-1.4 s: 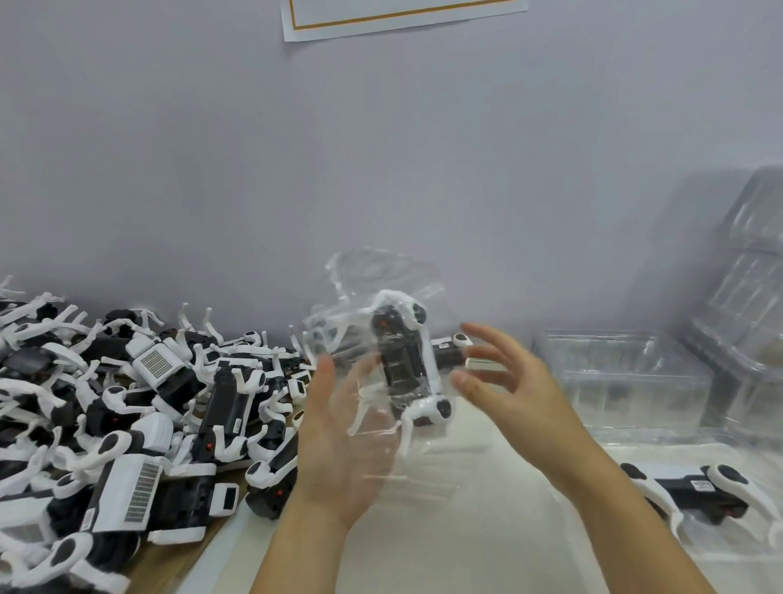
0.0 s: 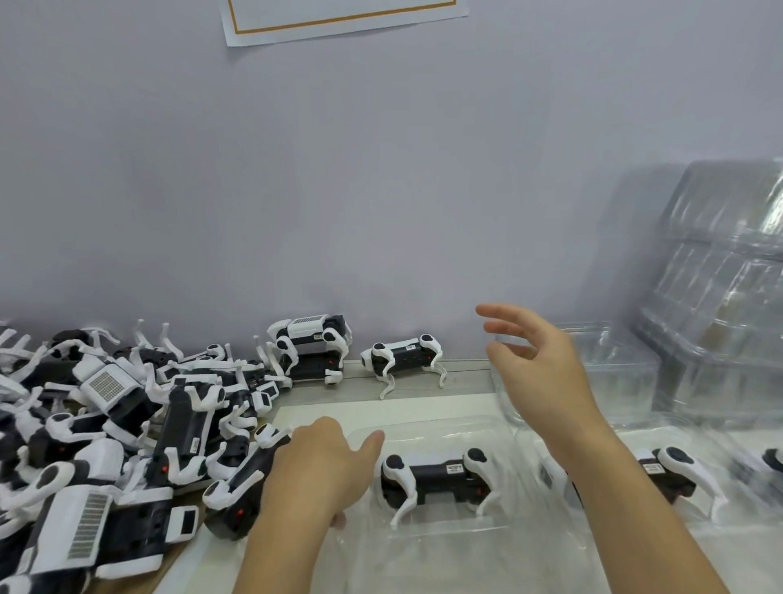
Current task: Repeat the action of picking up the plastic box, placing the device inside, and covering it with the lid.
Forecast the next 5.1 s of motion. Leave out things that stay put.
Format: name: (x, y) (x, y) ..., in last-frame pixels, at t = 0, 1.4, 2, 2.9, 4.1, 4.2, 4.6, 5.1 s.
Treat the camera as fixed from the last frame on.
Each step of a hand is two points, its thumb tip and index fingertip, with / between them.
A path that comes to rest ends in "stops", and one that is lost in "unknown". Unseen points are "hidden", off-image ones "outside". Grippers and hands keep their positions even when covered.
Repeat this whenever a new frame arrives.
black and white robot dog: (438, 481) (624, 458) (642, 455) stops
clear plastic tray: (440, 490) (629, 478) (646, 468) stops
stack of clear plastic trays: (587, 371) (587, 371) (587, 371) (587, 371) (440, 376) (439, 376) (410, 359) (404, 379)
clear plastic tray: hidden hidden hidden hidden hidden hidden (474, 362) (576, 299)
left hand: (377, 426)/(341, 462) (530, 451)/(543, 462) (504, 456)/(528, 453) (480, 377)/(500, 366) (414, 339)/(424, 347) (411, 338)/(423, 348) (376, 337)/(391, 349) (362, 382)/(377, 372)
right hand: (496, 345)/(475, 305) (501, 346)/(480, 310) (510, 362)/(486, 334) (534, 352)/(511, 321) (473, 332)/(469, 326) (474, 333)/(470, 326) (501, 323)/(490, 317) (622, 291)/(607, 274)

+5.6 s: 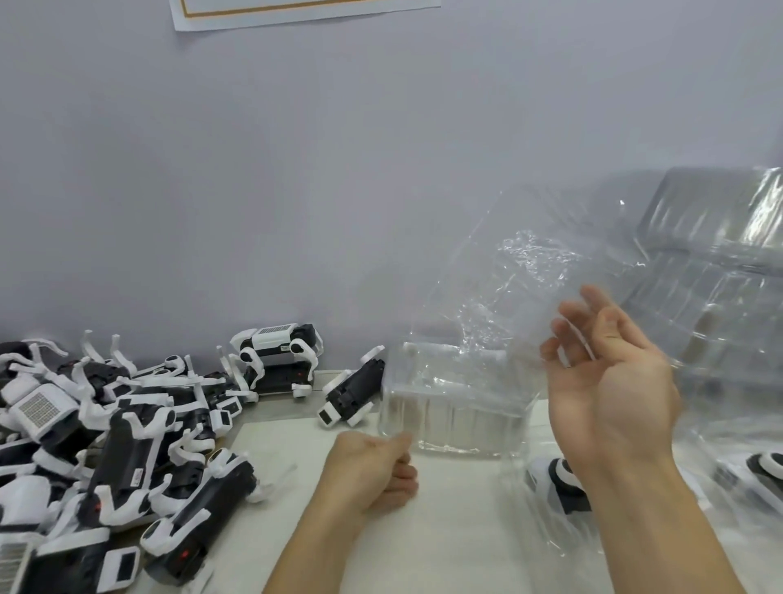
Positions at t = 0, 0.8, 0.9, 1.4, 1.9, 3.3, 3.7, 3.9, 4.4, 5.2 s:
clear plastic tray: (532, 288) (498, 317) (485, 324) (389, 420) (310, 499) (354, 538) stops
black and white robot dog: (355, 391) (355, 391) (355, 391) (355, 391) (355, 391) (390, 383) (349, 356) (320, 322) (281, 359) (349, 408)
left hand: (408, 436)/(407, 460) (345, 398)/(369, 381) (333, 368)/(355, 349) (337, 367)/(343, 360) (298, 377)/(302, 387) (382, 377)/(368, 374) (311, 359)/(332, 349) (282, 344)/(303, 327) (243, 403)/(256, 387) (306, 428)/(326, 403)
right hand: (593, 311)/(574, 288) (554, 318)/(533, 299) (541, 311)/(522, 297) (400, 340)/(409, 338) (311, 518)/(311, 489) (431, 397)/(418, 403) (428, 394)/(411, 397) (410, 408)/(395, 395) (450, 436)/(406, 396) (342, 425)/(333, 383)

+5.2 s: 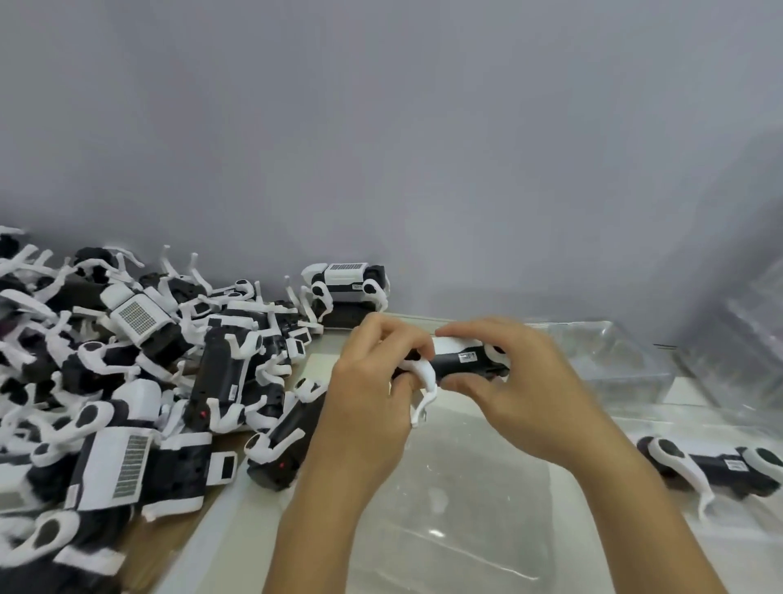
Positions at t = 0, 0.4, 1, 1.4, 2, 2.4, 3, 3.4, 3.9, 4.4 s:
clear plastic tray: (453, 502) (453, 502) (474, 482) (467, 482) (430, 467) (429, 467) (426, 455) (430, 456) (428, 454) (437, 449)
black and white robot dog: (450, 361) (556, 302) (480, 354) (463, 379) (436, 398) (432, 405) (430, 414) (433, 423) (432, 432) (434, 418)
left hand: (405, 374)/(437, 354) (413, 409)/(428, 368) (391, 404)/(412, 382) (371, 399)/(389, 374) (370, 406)/(390, 378) (368, 413)/(392, 385) (401, 383)/(403, 375) (389, 409)/(399, 379) (386, 409)/(409, 380) (450, 445)/(446, 393)
right hand: (440, 375)/(433, 334) (559, 315)/(565, 295) (467, 368)/(468, 346) (463, 395)/(456, 374) (438, 431)/(425, 382) (437, 446)/(432, 410) (420, 436)/(429, 419) (425, 437)/(428, 414) (444, 473)/(434, 433) (420, 435)/(409, 390)

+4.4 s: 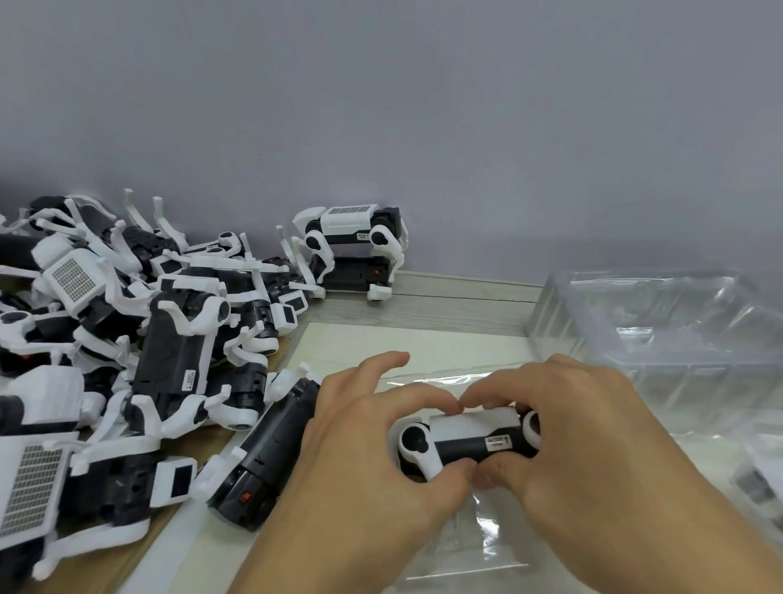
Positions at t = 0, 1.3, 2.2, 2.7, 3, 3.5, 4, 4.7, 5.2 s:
clear plastic tray: (471, 478) (485, 477) (480, 446) (482, 439) (481, 439) (491, 439) (491, 443) (490, 450) (490, 436)
black and white robot dog: (469, 441) (475, 421) (479, 402) (477, 404) (476, 404) (475, 409) (475, 421) (491, 411) (494, 414)
left hand: (493, 477)/(487, 393) (478, 438)/(462, 407) (481, 403)/(446, 394) (444, 380)/(454, 391) (443, 382)/(436, 380) (409, 359)/(431, 363) (391, 370)/(419, 343) (571, 488)/(506, 339) (553, 547)/(527, 386)
right hand: (445, 451)/(429, 384) (513, 410)/(508, 416) (517, 384)/(520, 373) (517, 384)/(525, 377) (517, 386)/(525, 385) (436, 416)/(426, 409) (439, 409)/(408, 388) (512, 395)/(485, 347) (547, 358)/(506, 337)

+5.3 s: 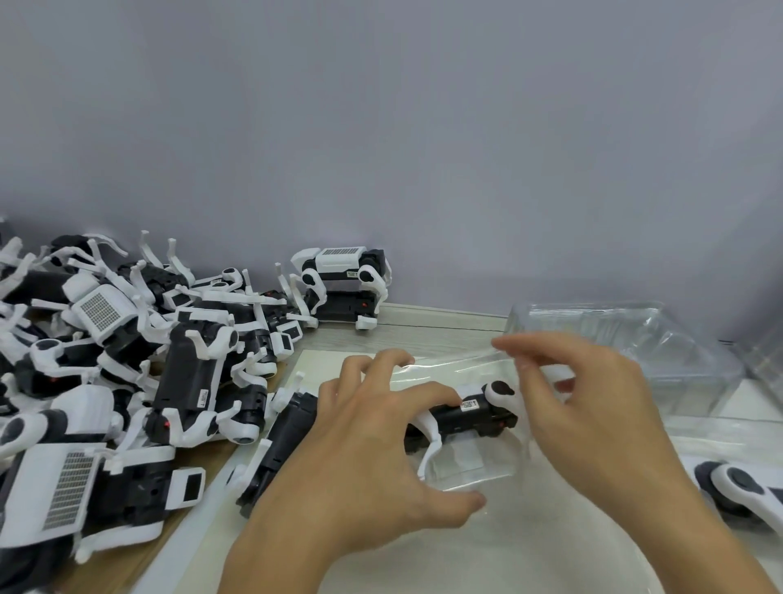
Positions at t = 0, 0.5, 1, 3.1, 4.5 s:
clear plastic tray: (453, 429) (477, 341) (469, 342) (379, 288) (453, 321)
black and white robot dog: (458, 415) (465, 320) (463, 325) (397, 280) (456, 324)
left hand: (501, 519)/(480, 391) (500, 438)/(475, 328) (499, 433)/(471, 336) (297, 312)/(369, 303) (414, 345)/(443, 337)
right hand: (520, 355)/(489, 341) (603, 307)/(565, 269) (565, 316)/(562, 262) (428, 365)/(438, 322) (434, 397)/(468, 384)

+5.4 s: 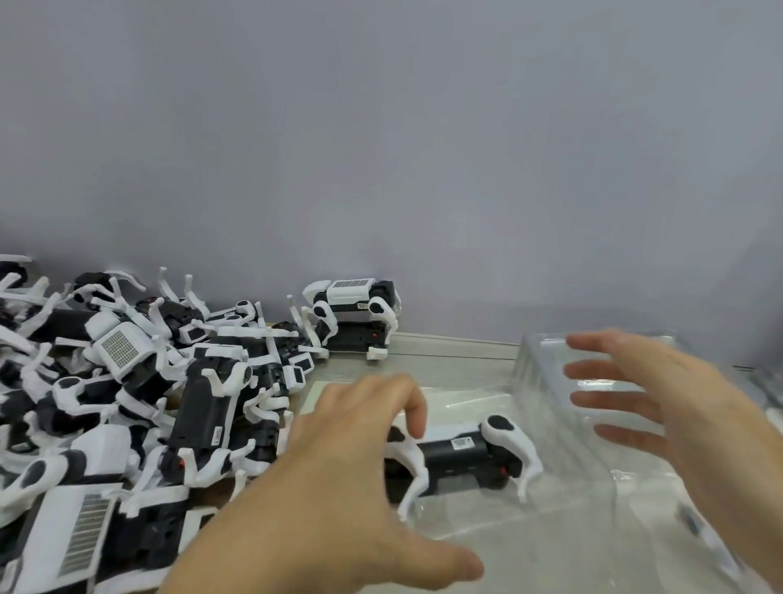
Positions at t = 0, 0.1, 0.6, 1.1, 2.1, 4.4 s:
clear plastic tray: (471, 472) (470, 488) (472, 506) (469, 505) (472, 495) (375, 367)
black and white robot dog: (450, 456) (470, 471) (455, 485) (449, 486) (468, 471) (405, 352)
left hand: (496, 577)/(438, 421) (515, 584)/(470, 437) (379, 436)/(409, 405) (364, 440)/(412, 406) (452, 421)/(439, 376) (282, 370)/(344, 339)
right hand: (601, 332)/(561, 333) (525, 392)/(513, 344) (409, 489)/(401, 443) (396, 508)/(411, 486) (496, 454)/(509, 458) (495, 403)/(493, 371)

